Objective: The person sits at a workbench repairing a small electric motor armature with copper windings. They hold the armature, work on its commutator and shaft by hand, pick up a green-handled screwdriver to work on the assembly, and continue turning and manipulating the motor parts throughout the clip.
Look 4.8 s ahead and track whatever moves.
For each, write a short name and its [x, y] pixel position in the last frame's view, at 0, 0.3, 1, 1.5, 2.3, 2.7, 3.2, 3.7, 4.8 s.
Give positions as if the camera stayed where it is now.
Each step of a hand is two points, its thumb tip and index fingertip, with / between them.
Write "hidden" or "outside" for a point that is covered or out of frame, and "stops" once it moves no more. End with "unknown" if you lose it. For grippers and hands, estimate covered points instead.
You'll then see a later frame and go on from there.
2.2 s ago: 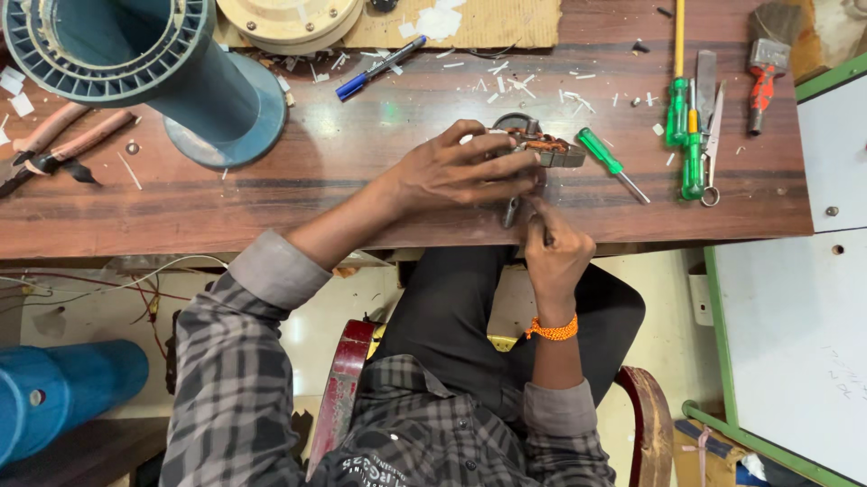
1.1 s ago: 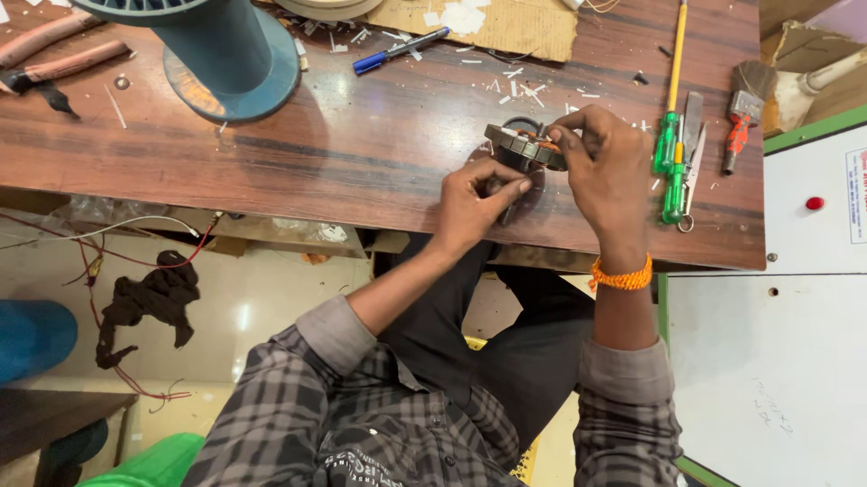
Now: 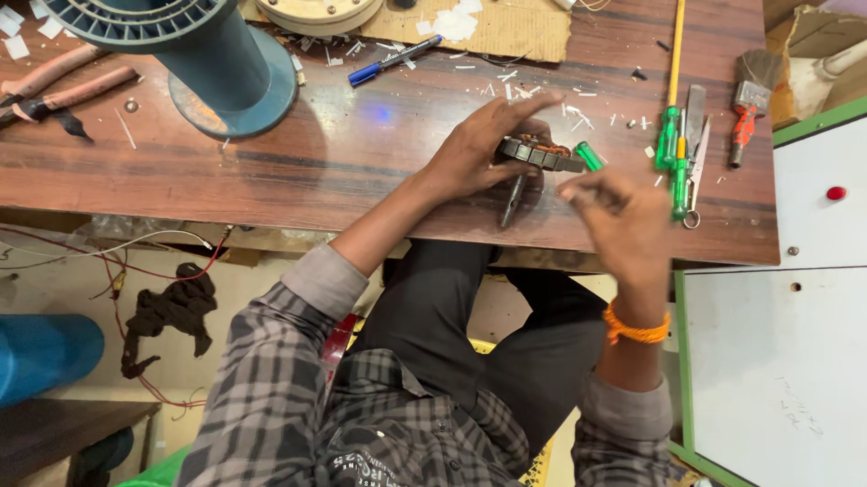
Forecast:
left hand: [532, 178]/[551, 102] [526, 183]/[563, 155] [509, 199]/[514, 184] [527, 190]/[536, 184] [532, 178]/[541, 126] [523, 169]/[558, 104] [516, 176]/[561, 169] [505, 181]/[534, 171] [523, 183]/[525, 171]
right hand: [567, 196]/[569, 189] [528, 208]/[531, 202] [561, 183]/[567, 178] [557, 119]/[559, 120] [618, 127]/[619, 126] [603, 189]/[601, 182] [529, 222]/[532, 218] [543, 234]/[541, 219] [569, 135]/[579, 135]

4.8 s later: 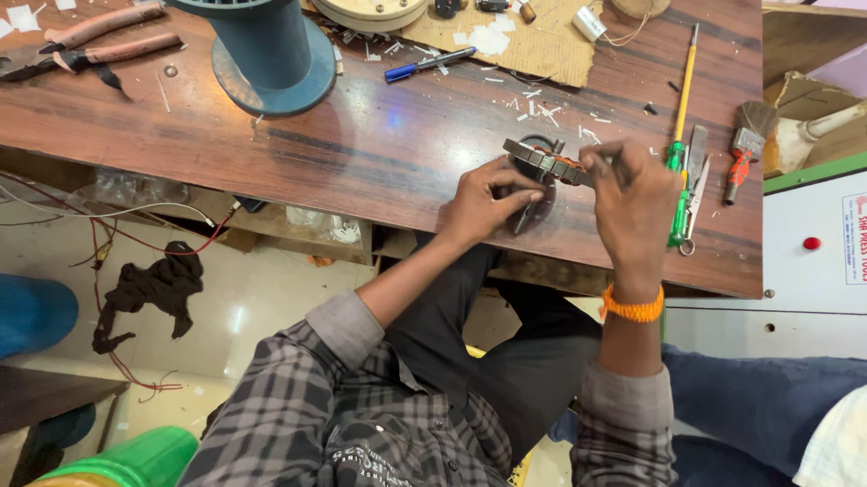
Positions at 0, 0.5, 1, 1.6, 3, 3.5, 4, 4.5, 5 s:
motor armature with copper windings and shaft: [549, 162] [551, 164] [555, 168] [556, 165] [532, 169] [525, 162] [532, 168] [540, 166] [551, 169]
left hand: [534, 197]/[537, 186] [546, 181]/[545, 185] [552, 184]/[598, 124] [546, 181]/[580, 128] [492, 189]/[530, 190] [493, 185]/[508, 186] [493, 199]/[506, 197] [527, 201]/[528, 192] [541, 180]/[538, 180]
right hand: [586, 155]/[595, 156] [591, 133]/[595, 129] [647, 159]/[645, 157] [562, 208]/[564, 201] [514, 251]/[515, 232] [520, 254]/[520, 234] [547, 259]/[549, 239] [568, 171]/[577, 170] [587, 136]/[592, 136]

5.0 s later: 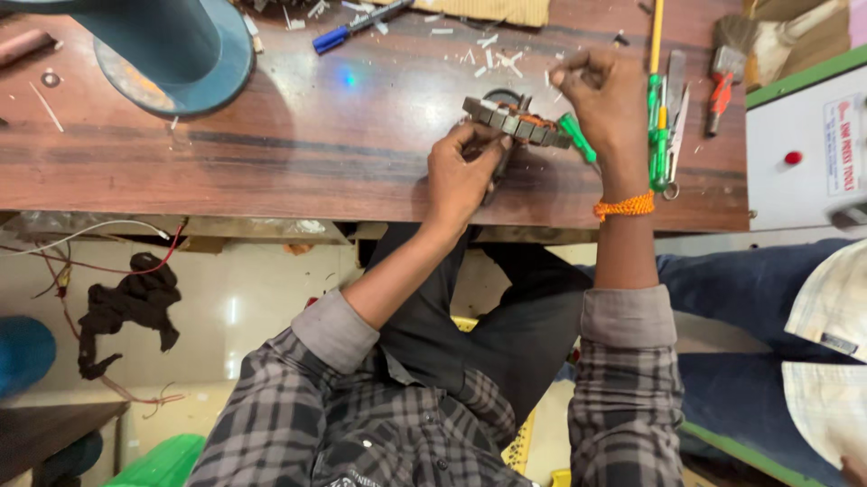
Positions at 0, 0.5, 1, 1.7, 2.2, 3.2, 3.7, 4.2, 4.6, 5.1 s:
left hand: [507, 137]/[504, 137] [502, 141]/[535, 109] [505, 140]/[529, 102] [507, 135]/[532, 98] [490, 172]/[517, 151] [528, 137]/[525, 137] [522, 138]/[562, 63] [518, 146]/[536, 116] [498, 135]/[544, 102] [495, 158]/[510, 150]
right hand: [551, 78]/[557, 77] [593, 107]/[594, 105] [536, 169]/[541, 162] [511, 182]/[512, 176] [533, 208]/[533, 201] [564, 86]/[567, 84] [612, 103]/[610, 101] [528, 169]/[529, 161] [510, 188]/[506, 180] [542, 173]/[544, 164]

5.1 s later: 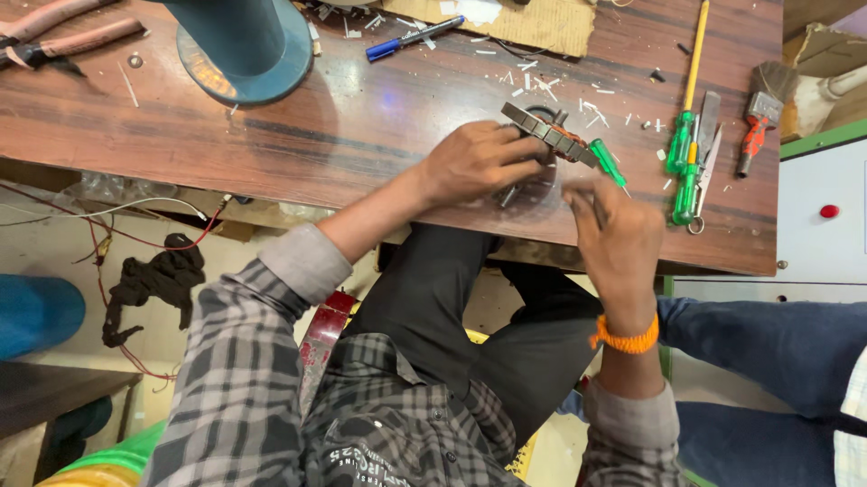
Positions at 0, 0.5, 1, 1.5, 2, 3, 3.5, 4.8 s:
motor armature with copper windings and shaft: [550, 135] [549, 131] [562, 125] [567, 122] [561, 125] [547, 131] [545, 136] [549, 144]
left hand: [523, 175]/[539, 168] [534, 158]/[529, 162] [550, 142]/[544, 143] [548, 150]/[559, 103] [555, 138]/[579, 112] [530, 152]/[565, 121] [534, 153]/[563, 113] [536, 158]/[561, 133]
right hand: [568, 193]/[571, 185] [565, 110]/[565, 108] [588, 116]/[594, 111] [594, 125]/[595, 122] [600, 136]/[601, 135] [605, 132]/[606, 133] [602, 141]/[598, 145] [537, 201]/[531, 186]

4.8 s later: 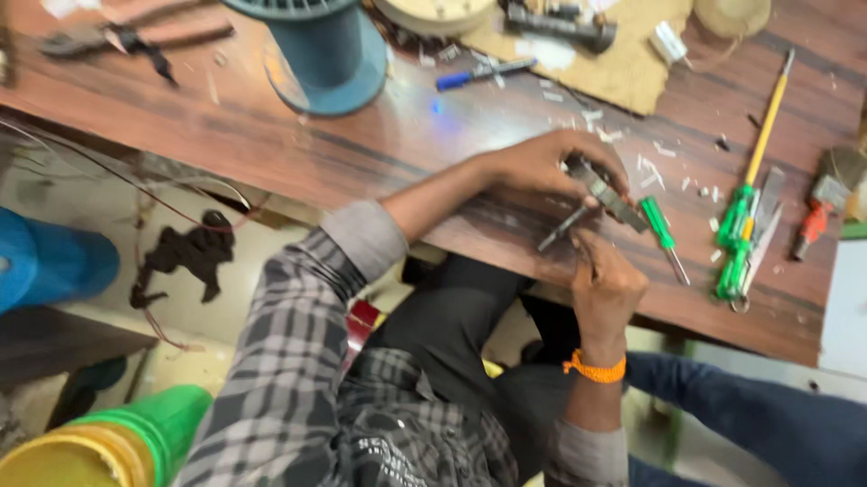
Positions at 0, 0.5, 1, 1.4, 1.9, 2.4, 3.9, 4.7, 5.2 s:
left hand: [591, 209]/[622, 189] [587, 209]/[618, 191] [587, 208]/[619, 188] [580, 211]/[613, 196] outside [569, 261]/[608, 249] [585, 201]/[586, 198] [592, 207]/[636, 162] [587, 203]/[623, 182]
right hand: [582, 248]/[578, 233] [586, 251]/[579, 235] [586, 254]/[582, 240] [581, 266]/[572, 245] [580, 249]/[573, 229] [576, 242]/[572, 233] [636, 163]/[639, 160] [644, 250]/[644, 246] [581, 245]/[587, 241]

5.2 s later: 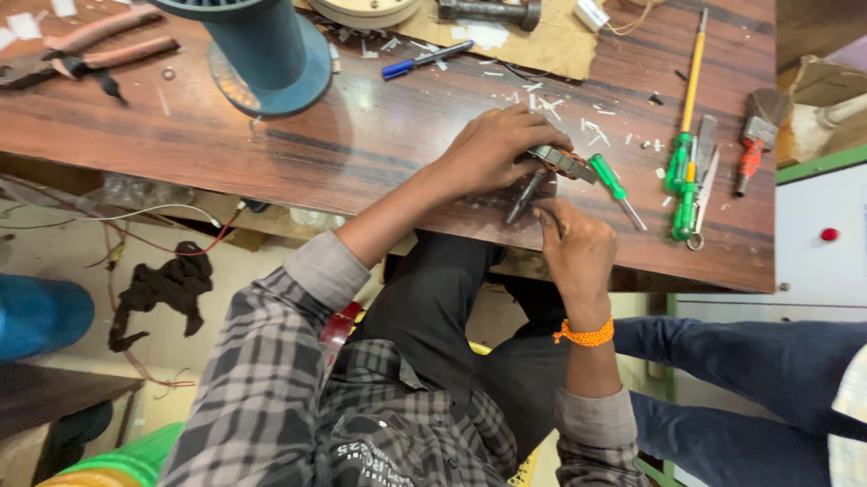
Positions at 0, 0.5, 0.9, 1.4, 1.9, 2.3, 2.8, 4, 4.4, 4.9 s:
left hand: [538, 170]/[567, 143] [517, 191]/[537, 181] [535, 187]/[535, 182] [546, 173]/[543, 173] [548, 176]/[592, 122] [537, 175]/[573, 152] [526, 199]/[538, 181] [559, 181]/[601, 122] [554, 175]/[592, 109] [531, 191]/[552, 185]
right hand: [539, 210]/[544, 205] [559, 227]/[563, 216] [569, 141]/[575, 139] [587, 141]/[593, 143] [626, 164]/[626, 161] [542, 197]/[549, 194] [573, 227]/[575, 221] [646, 149]/[643, 151] [558, 207]/[565, 203] [550, 226]/[554, 222]

